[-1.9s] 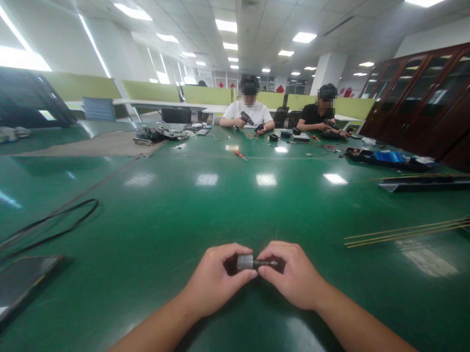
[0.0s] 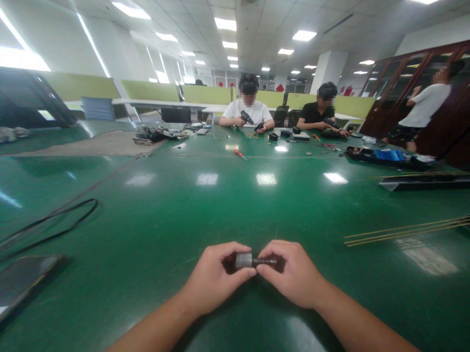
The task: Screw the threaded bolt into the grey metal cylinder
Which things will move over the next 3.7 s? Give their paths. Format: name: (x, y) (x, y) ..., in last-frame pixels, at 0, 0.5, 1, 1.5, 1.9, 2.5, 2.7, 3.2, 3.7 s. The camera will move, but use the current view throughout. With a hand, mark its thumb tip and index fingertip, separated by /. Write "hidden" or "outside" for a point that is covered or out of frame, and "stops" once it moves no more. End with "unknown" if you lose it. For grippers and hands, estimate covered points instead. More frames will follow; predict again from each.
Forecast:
grey metal cylinder with shaft: (245, 260) (244, 259) (243, 258) (241, 256) (239, 253) (238, 251) (237, 250) (236, 250) (230, 240)
dark coil spring: (261, 261) (262, 259) (262, 258) (264, 256) (267, 254) (269, 253) (270, 254) (271, 253) (273, 250)
left hand: (254, 271)/(254, 258) (253, 268)/(252, 256) (252, 267)/(251, 254) (250, 265)/(248, 253) (249, 262)/(247, 249) (248, 258)/(244, 247) (248, 259)/(244, 247) (247, 258)/(244, 247) (241, 244)/(228, 240)
right hand: (260, 267)/(261, 270) (261, 266)/(262, 269) (263, 264)/(264, 265) (265, 262)/(266, 263) (266, 261)/(267, 261) (267, 259)/(268, 260) (267, 259)/(268, 260) (267, 258)/(268, 259) (269, 254)/(269, 255)

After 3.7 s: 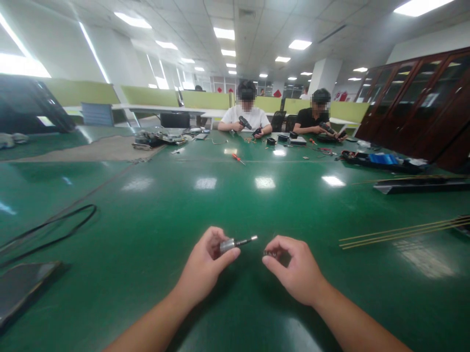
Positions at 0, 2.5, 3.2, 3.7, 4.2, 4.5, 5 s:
right hand: (266, 258)/(266, 259) outside/(231, 328) outside/(229, 328) (268, 286)/(255, 260) (266, 291)/(253, 270) (263, 296)/(251, 279) (256, 296)/(251, 291)

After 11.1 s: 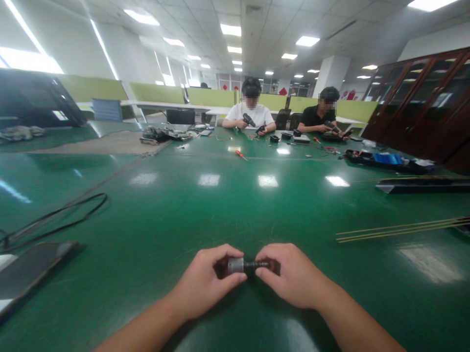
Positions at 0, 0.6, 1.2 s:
dark coil spring: (258, 265) (261, 261) (270, 256)
left hand: (244, 277)/(245, 264) (244, 271)/(243, 259) (242, 266)/(240, 254)
right hand: (260, 272)/(259, 273) (263, 268)/(261, 270) (269, 263)/(267, 264)

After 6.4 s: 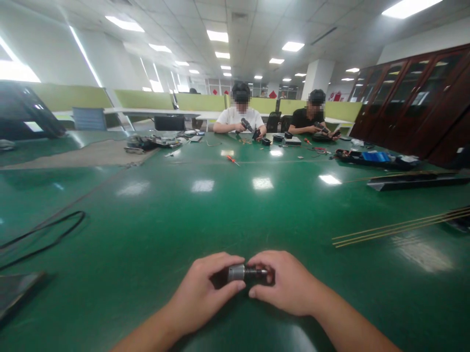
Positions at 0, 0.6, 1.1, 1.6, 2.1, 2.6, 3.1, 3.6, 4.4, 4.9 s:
left hand: (243, 282)/(248, 268) (248, 291)/(251, 277) (247, 290)/(250, 276) (248, 288)/(249, 277) (247, 286)/(249, 276) (247, 288)/(249, 276) stops
right hand: (253, 297)/(247, 274) (249, 286)/(250, 287) (251, 283)/(250, 288) (252, 282)/(251, 286) (253, 282)/(252, 287) (251, 280)/(253, 289) (252, 281)/(252, 288) stops

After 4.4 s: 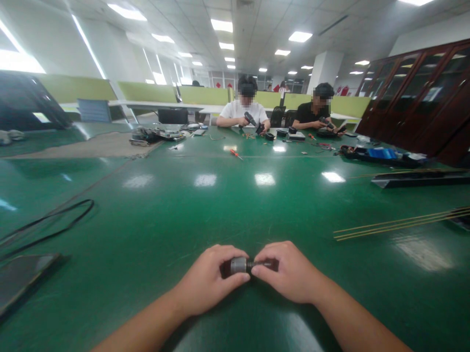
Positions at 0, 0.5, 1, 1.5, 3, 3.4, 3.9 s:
right hand: (254, 271)/(254, 274) (254, 271)/(253, 274) (254, 270)/(253, 274) (254, 270)/(254, 274) (259, 269)/(257, 269) (261, 269)/(260, 270) (263, 269)/(262, 269)

